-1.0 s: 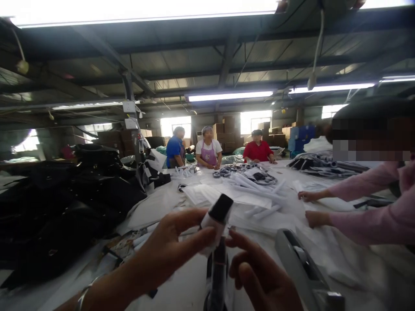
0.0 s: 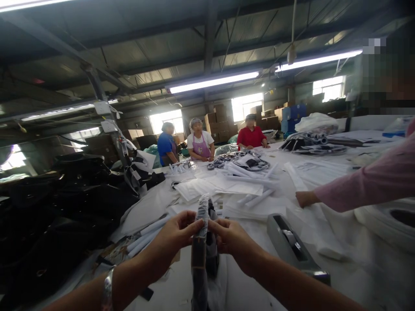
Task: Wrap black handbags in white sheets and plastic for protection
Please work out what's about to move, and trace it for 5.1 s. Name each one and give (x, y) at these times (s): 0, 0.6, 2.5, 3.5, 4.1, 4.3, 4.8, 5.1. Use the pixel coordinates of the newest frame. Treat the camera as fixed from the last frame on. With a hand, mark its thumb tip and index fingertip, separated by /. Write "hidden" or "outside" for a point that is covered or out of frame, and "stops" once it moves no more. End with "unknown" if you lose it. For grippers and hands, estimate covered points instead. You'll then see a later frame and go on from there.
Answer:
black handbag with wrapped handle: (206, 268) (207, 264) (172, 255) (168, 258) (169, 262) (169, 263) (163, 262) (163, 269)
rolled black strap in plastic: (213, 232) (212, 229) (172, 219) (181, 213) (180, 214) (180, 214) (173, 214) (175, 215)
small paper strip: hidden hidden hidden hidden (177, 222) (173, 222) (168, 219) (170, 224)
left hand: (207, 218)/(206, 221) (204, 215)/(201, 217) (170, 213)/(175, 222) (174, 218)/(178, 224) (172, 217)/(169, 205) (171, 219)/(171, 207) (166, 217)/(171, 213) (170, 220)/(170, 219)
right hand: (207, 218)/(209, 233) (205, 218)/(203, 226) unknown

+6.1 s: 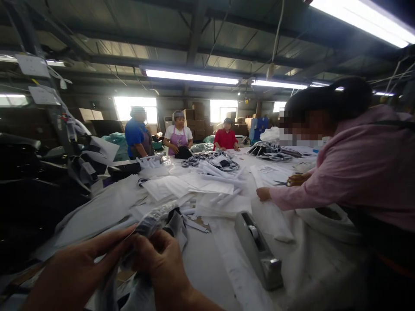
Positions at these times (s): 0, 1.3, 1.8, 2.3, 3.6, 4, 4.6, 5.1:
black handbag with wrapped handle: (148, 272) (152, 251) (134, 303) hidden (147, 266) (139, 272) (134, 288) (137, 288)
small paper strip: (137, 233) (133, 239) (136, 242) hidden (138, 238) (142, 237) (137, 240) (142, 238)
right hand: (137, 238)/(134, 243) (135, 241)/(136, 255) (140, 242)/(135, 243) (168, 242)/(165, 237) (276, 278)/(277, 279) (181, 259)/(181, 269) (140, 241)/(149, 259) (144, 242)/(153, 259)

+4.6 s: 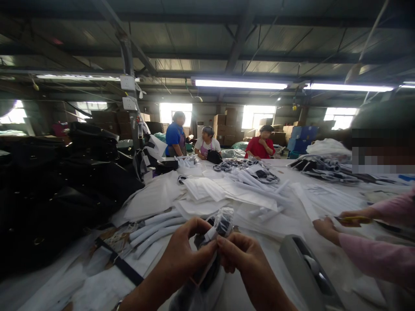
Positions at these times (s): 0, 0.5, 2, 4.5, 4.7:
black handbag with wrapped handle: (207, 278) (210, 279) (209, 274) (212, 268) (212, 268)
rolled black strap in plastic: (222, 225) (225, 224) (220, 229) (223, 282) (223, 282)
brown hang tag with string: hidden hidden hidden (172, 252) (166, 232)
left hand: (215, 241)/(212, 237) (215, 244)/(214, 237) (213, 238)/(212, 238) (171, 229)/(171, 230) (172, 206)/(169, 209)
right hand: (218, 236)/(222, 257) (217, 238)/(220, 257) (224, 235)/(219, 247) unknown

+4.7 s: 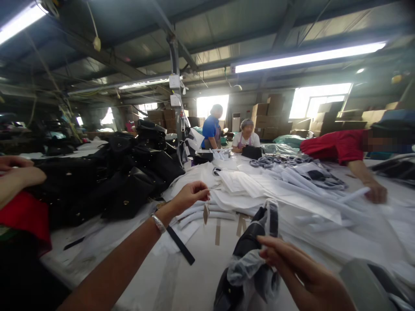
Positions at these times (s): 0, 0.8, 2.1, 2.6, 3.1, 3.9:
brown hang tag with string: (206, 213) (223, 211) (201, 214) (206, 211) (203, 211) outside
left hand: (211, 191)/(208, 194) (222, 185)/(217, 186) (219, 196)/(221, 200) (210, 189)/(212, 192) (211, 178)/(215, 180) (256, 236)/(255, 245)
right hand: (261, 245)/(253, 232) (231, 193)/(228, 198) (214, 193)/(216, 188) (212, 207)/(209, 193) (207, 210)/(206, 184) (308, 281)/(301, 294)

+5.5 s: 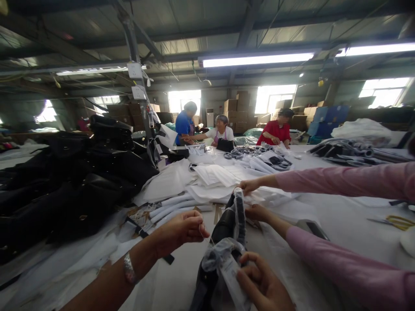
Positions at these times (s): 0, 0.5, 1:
brown hang tag with string: (233, 278) (230, 250) (235, 251)
left hand: (204, 219)/(203, 222) (221, 249)/(223, 221) (225, 248)/(229, 223)
right hand: (238, 269)/(237, 264) (230, 255)/(229, 256) unknown

